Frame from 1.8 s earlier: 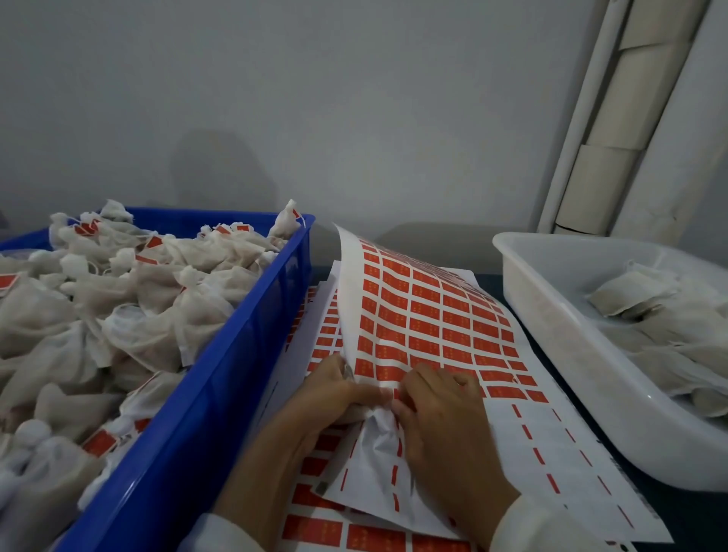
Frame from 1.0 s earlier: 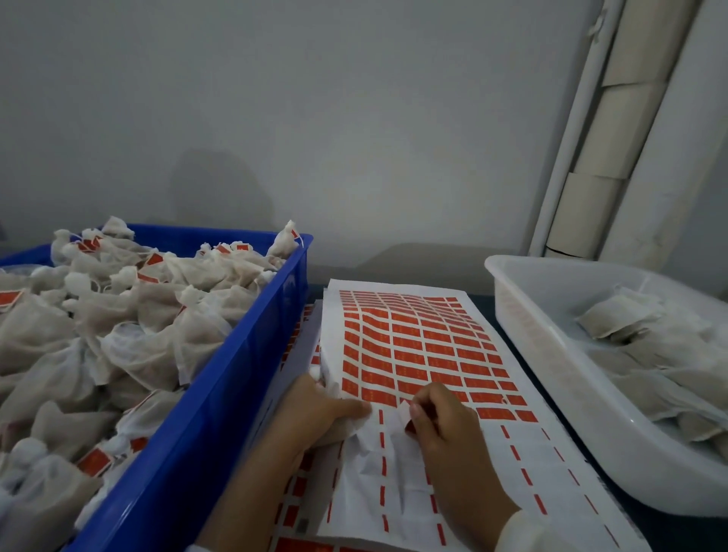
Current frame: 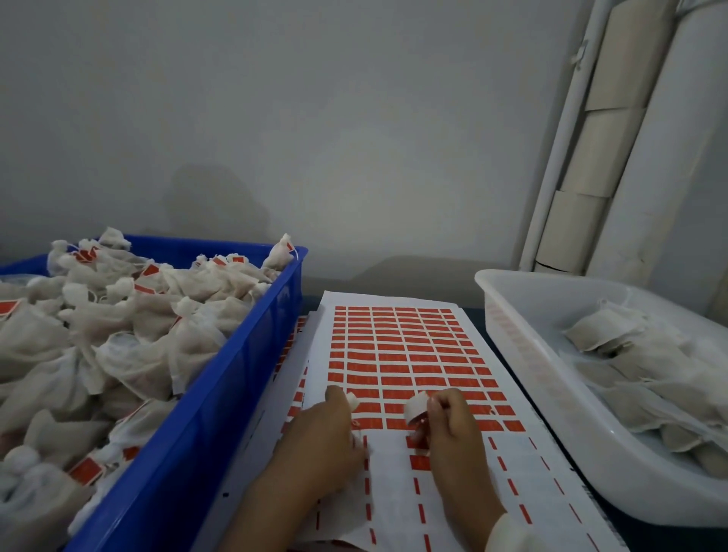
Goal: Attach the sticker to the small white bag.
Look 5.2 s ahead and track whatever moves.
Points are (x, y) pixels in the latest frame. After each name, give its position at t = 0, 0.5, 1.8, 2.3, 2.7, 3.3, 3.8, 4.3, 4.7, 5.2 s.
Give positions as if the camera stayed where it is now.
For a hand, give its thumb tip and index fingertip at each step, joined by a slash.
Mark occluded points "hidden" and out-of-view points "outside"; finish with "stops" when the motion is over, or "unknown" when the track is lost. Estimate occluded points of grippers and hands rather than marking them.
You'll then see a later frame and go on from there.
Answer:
small white drawstring bag: (351, 405) (372, 448) (388, 469) (381, 465) (382, 465) (386, 467) (387, 468) (378, 464) stops
red sticker: (416, 407) (413, 373) (442, 361) (459, 359) (408, 392) (403, 400) (402, 401) (394, 399) (392, 397) (397, 403)
left hand: (370, 430)/(349, 378) (372, 377)/(381, 406) (392, 393)/(403, 401) (378, 396)/(382, 401) (384, 397)/(387, 404) (390, 398)/(394, 403) (393, 400)/(397, 403) (383, 393)/(389, 398) (380, 388)/(385, 394) (384, 396)/(390, 402)
right hand: (429, 390)/(420, 399) (422, 389)/(417, 387) (417, 385)/(424, 391) (456, 374)/(458, 368) (420, 390)/(433, 371) (409, 395)/(414, 392) (405, 398)/(412, 393) (410, 396)/(410, 385) (419, 394)/(405, 383) (416, 394)/(408, 401)

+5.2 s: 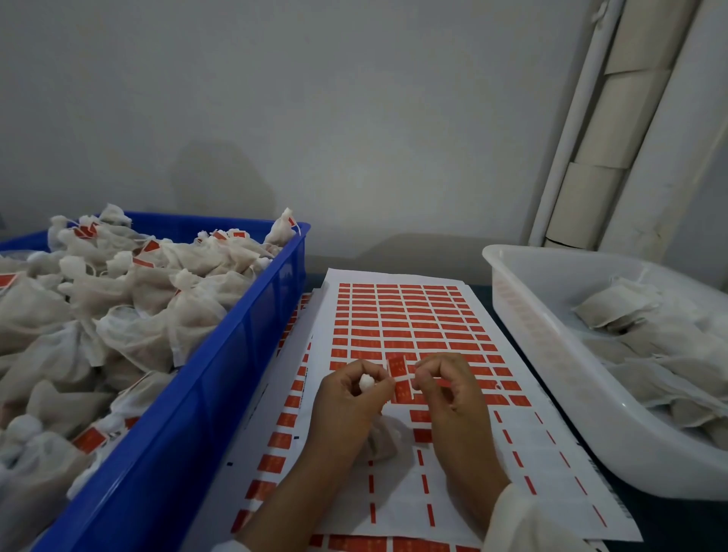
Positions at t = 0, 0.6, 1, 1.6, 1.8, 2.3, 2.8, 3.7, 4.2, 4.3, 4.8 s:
left hand: (388, 370)/(393, 376) (399, 370)/(394, 378) (399, 367)/(396, 374) (369, 352)/(380, 376) (386, 364)/(391, 381) (384, 365)/(387, 369) (389, 372)/(389, 369) (397, 374)/(397, 375) (396, 374)/(397, 372) (394, 371)/(397, 371) (403, 378)/(403, 381)
right hand: (420, 368)/(412, 375) (421, 367)/(414, 374) (413, 366)/(409, 353) (424, 368)/(417, 359) (418, 369)/(414, 362) (412, 372)/(421, 340) (409, 375)/(409, 371) (409, 376)/(409, 380) stops

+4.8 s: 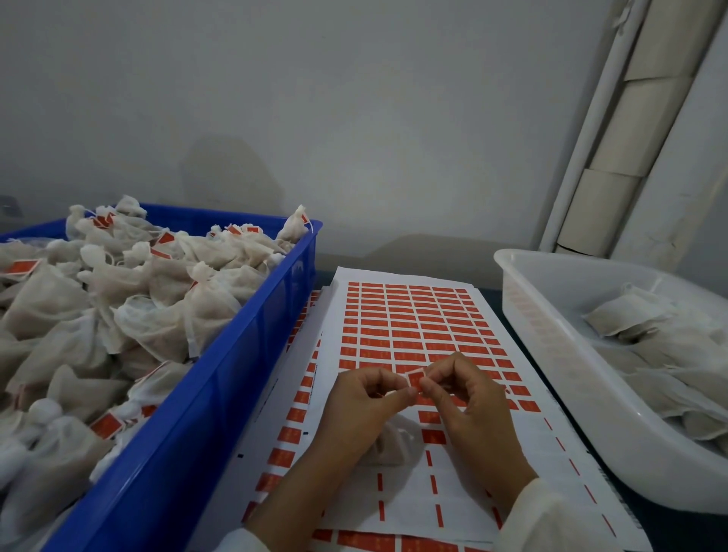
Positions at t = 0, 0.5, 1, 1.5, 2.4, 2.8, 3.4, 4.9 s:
small white drawstring bag: (390, 440) (389, 440) (388, 441) (392, 442) (389, 440) (391, 433) (392, 432) (383, 424)
red sticker: (416, 380) (413, 379) (412, 379) (411, 389) (418, 392) (432, 386) (414, 390) (431, 373)
left hand: (414, 379)/(414, 381) (411, 378)/(411, 383) (409, 376)/(411, 383) (415, 384)/(417, 390) (411, 381)/(415, 390) (410, 380)/(413, 388) (401, 374)/(400, 379) (398, 417)/(391, 412)
right hand: (419, 377)/(420, 382) (415, 380)/(417, 382) (415, 375)/(441, 360) (418, 373)/(415, 388) (425, 372)/(418, 389) (455, 357)/(434, 368) (406, 397)/(401, 391) (422, 371)/(416, 354)

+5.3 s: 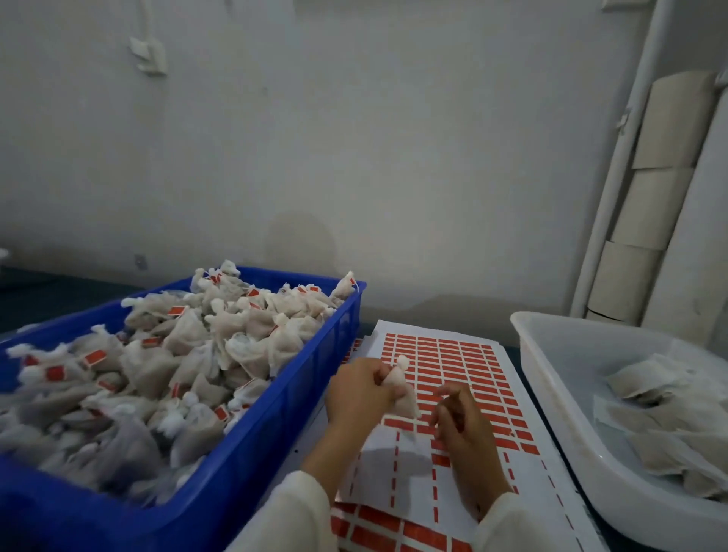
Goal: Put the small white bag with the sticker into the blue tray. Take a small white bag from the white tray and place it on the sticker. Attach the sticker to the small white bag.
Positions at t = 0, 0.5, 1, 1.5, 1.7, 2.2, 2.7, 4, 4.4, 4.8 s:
small white drawstring bag: (399, 392) (249, 328) (202, 396) (217, 384) stops
small white drawstring bag: hidden hidden hidden hidden hidden hidden (601, 411) (422, 419) stops
left hand: (405, 379)/(397, 383) (267, 314)/(244, 325) (222, 370)/(207, 365) (428, 375)/(419, 364) (448, 411)/(445, 417) (444, 430)/(441, 426) (446, 426)/(436, 419) (424, 389)/(418, 391) (444, 403)/(430, 391) (437, 396)/(434, 389)
right hand: (436, 399)/(432, 388) (375, 405)/(357, 410) (406, 408)/(387, 416) (480, 384)/(461, 390) (522, 394)/(502, 399) (637, 397)/(621, 397) (596, 412)/(604, 408) (441, 386)/(443, 392) unknown

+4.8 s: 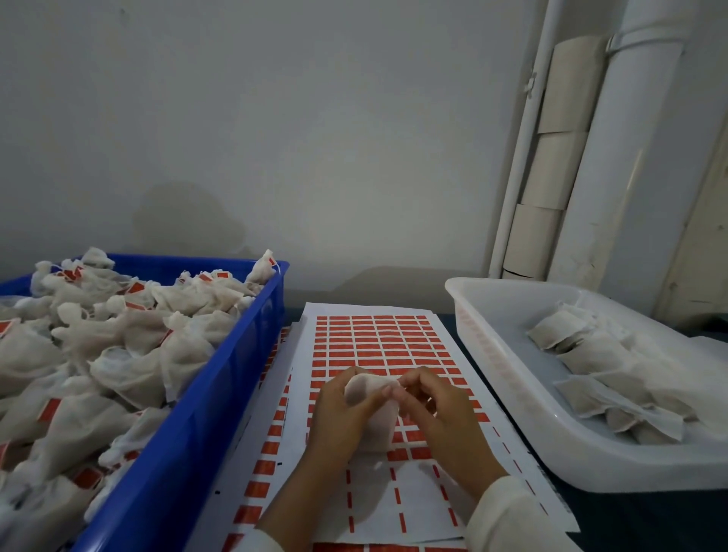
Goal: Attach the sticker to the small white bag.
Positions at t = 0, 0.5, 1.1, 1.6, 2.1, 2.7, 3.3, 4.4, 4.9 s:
small white drawstring bag: (374, 410) (377, 415) (367, 414) (366, 419) (373, 418) (372, 429) (380, 434) stops
left hand: (388, 385)/(383, 377) (394, 384)/(386, 377) (375, 377)/(371, 376) (375, 385)/(373, 388) (372, 378)/(382, 383) (387, 388)/(375, 383) (401, 398)/(387, 386) (391, 403)/(385, 386) (392, 400)/(385, 382)

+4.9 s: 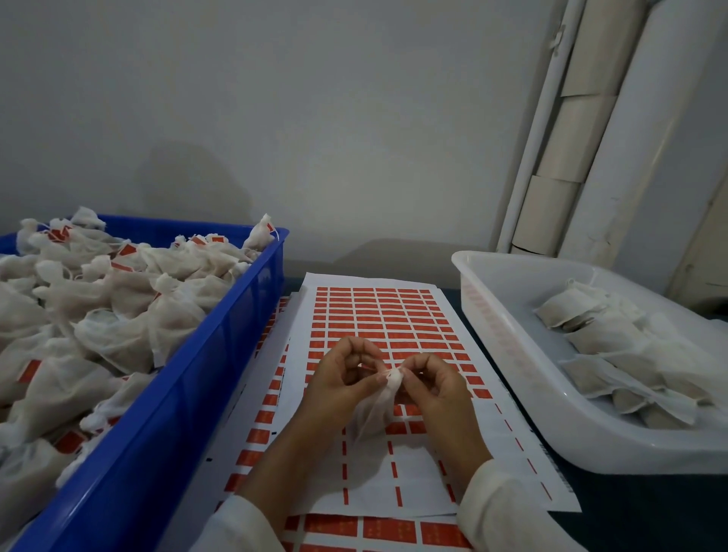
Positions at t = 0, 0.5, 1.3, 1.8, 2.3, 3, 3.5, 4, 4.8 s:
small white drawstring bag: (375, 407) (383, 410) (361, 405) (288, 415) (287, 408) stops
red sticker: hidden hidden hidden (331, 387) (331, 387) (331, 387) (310, 380) (310, 385) (313, 379)
left hand: (392, 373)/(386, 354) (403, 375)/(396, 370) (379, 366)/(382, 384) (291, 375)/(276, 368) (310, 376)/(275, 363) (308, 378)/(276, 360) (301, 388)/(282, 366) (300, 382)/(280, 367) (298, 379)/(279, 358)
right hand: (396, 367)/(394, 368) (406, 360)/(404, 365) (409, 353)/(409, 357) (370, 383)/(369, 381) (313, 388)/(323, 374) (310, 368)/(311, 373) (304, 374)/(305, 378) (298, 385)/(302, 385) (310, 374)/(310, 380)

